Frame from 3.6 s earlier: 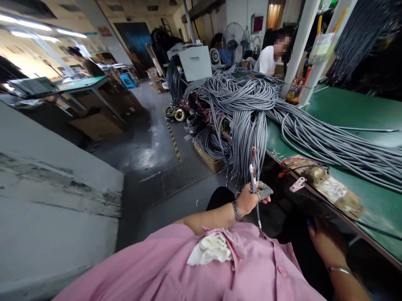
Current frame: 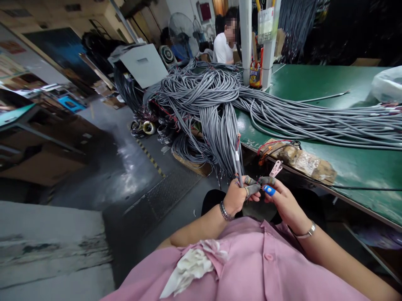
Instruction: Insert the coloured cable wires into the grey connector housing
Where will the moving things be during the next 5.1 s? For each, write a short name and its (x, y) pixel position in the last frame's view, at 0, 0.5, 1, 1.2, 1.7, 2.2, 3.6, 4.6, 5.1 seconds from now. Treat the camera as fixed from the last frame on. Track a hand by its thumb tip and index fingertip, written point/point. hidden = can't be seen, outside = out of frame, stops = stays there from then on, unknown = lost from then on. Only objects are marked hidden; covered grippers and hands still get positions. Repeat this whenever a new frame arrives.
grey cable with white label and coloured wires: (240, 174) (240, 175) (240, 170) (246, 167) (251, 165) (252, 165) (252, 177) (245, 168) (250, 166)
grey cable with coloured wire ends: (256, 187) (258, 188) (263, 187) (268, 186) (269, 186) (270, 188) (267, 189) (267, 182) (270, 183)
left hand: (262, 186)/(257, 188) (263, 185)/(258, 189) (265, 184)/(259, 189) (272, 184)/(265, 189) (271, 186)/(266, 187) (272, 188)/(265, 189) (272, 190)/(264, 194) (268, 181)/(264, 187) (272, 179)/(266, 187)
right hand: (264, 187)/(261, 182) (265, 187)/(265, 189) (283, 178)/(274, 185) (287, 168)/(272, 175) (288, 161)/(270, 168) (292, 161)/(272, 169) (281, 176)/(269, 182) (283, 163)/(273, 168) (284, 163)/(274, 169)

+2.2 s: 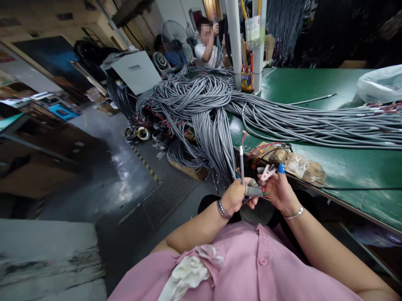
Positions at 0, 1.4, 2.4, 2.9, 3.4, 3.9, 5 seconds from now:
grey cable with white label and coloured wires: (242, 170) (243, 182) (235, 173) (241, 171) (235, 177) stops
left hand: (263, 192)/(256, 194) (263, 195)/(256, 198) (259, 186)/(255, 192) (263, 184)/(258, 191) (260, 190)/(254, 197) (261, 186)/(254, 194) (258, 184)/(254, 192)
right hand: (282, 165)/(263, 173) (271, 180)/(261, 186) (273, 167)/(264, 172) (274, 167)/(265, 173) (279, 169)/(267, 176) (273, 167)/(264, 173) (271, 170)/(265, 176)

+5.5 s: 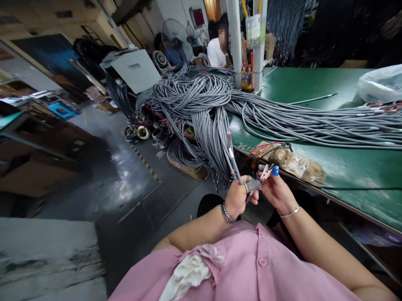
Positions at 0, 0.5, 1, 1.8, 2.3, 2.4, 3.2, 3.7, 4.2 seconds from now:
grey cable with white label and coloured wires: (236, 170) (236, 172) (244, 185) (233, 174) (241, 172) (240, 172) (247, 182) (245, 184) (239, 181)
grey cable with coloured wire ends: (259, 183) (259, 186) (259, 193) (257, 184) (260, 182) (260, 182) (259, 190) (255, 193) (255, 189)
left hand: (259, 183)/(255, 188) (260, 184)/(254, 192) (264, 196)/(257, 201) (258, 182)/(256, 189) (264, 181)/(261, 189) (263, 182)/(259, 190) (263, 194)/(259, 201) (263, 198)/(260, 203) (259, 191)/(257, 198)
right hand: (274, 167)/(264, 171) (279, 166)/(266, 171) (262, 189)/(263, 190) (271, 166)/(261, 171) (274, 167)/(260, 174) (276, 167)/(263, 172) (264, 186)/(261, 190) (257, 189)/(259, 192) (257, 187)/(259, 191)

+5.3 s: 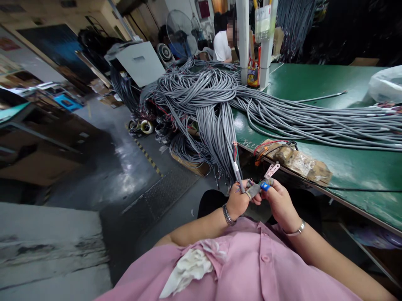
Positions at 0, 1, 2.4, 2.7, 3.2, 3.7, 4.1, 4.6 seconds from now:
grey cable with white label and coloured wires: (239, 178) (244, 171) (239, 177) (247, 186) (245, 175) (241, 179) (235, 174) (242, 171)
left hand: (261, 185)/(259, 193) (267, 181)/(263, 189) (261, 184)/(259, 192) (267, 194)/(262, 198) (265, 185)/(262, 193) (262, 189)/(260, 196) (258, 180)/(257, 186) (266, 179)/(264, 186)
right hand: (262, 184)/(264, 189) (281, 165)/(266, 173) (282, 168)/(267, 179) (265, 187)/(266, 189) (267, 186)/(265, 188) (262, 187)/(263, 190) (269, 180)/(267, 185) (280, 164)/(268, 173)

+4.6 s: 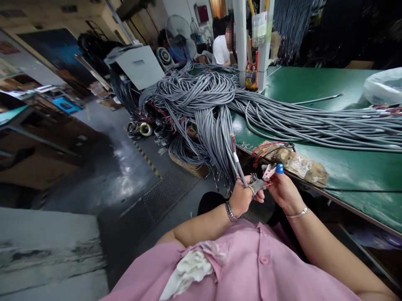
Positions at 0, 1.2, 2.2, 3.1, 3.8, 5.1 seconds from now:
grey cable with white label and coloured wires: (241, 172) (246, 186) (233, 175) (238, 176) (241, 179) (234, 173)
grey cable with coloured wire ends: (261, 182) (257, 191) (255, 184) (258, 186) (258, 188) (255, 182)
left hand: (264, 180)/(262, 187) (265, 196)/(261, 200) (255, 182)/(255, 188) (261, 184)/(259, 192) (262, 188)/(259, 196) (258, 183)/(258, 188)
right hand: (277, 165)/(266, 175) (259, 187)/(260, 191) (274, 179)/(267, 186) (281, 167)/(266, 176) (265, 184)/(263, 187) (279, 170)/(269, 177)

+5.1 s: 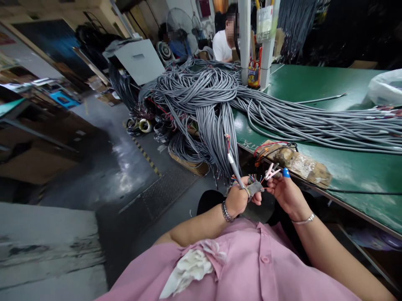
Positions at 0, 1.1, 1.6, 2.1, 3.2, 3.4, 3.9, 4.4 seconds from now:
grey cable with white label and coloured wires: (236, 172) (244, 169) (241, 174) (241, 173) (242, 171) (246, 170) (249, 177) (246, 187)
left hand: (261, 183)/(260, 189) (267, 182)/(262, 188) (265, 186)/(262, 192) (265, 183)/(264, 189) (264, 176)/(259, 184) (266, 177)/(260, 181) (268, 182)/(260, 184) (266, 189)/(266, 187)

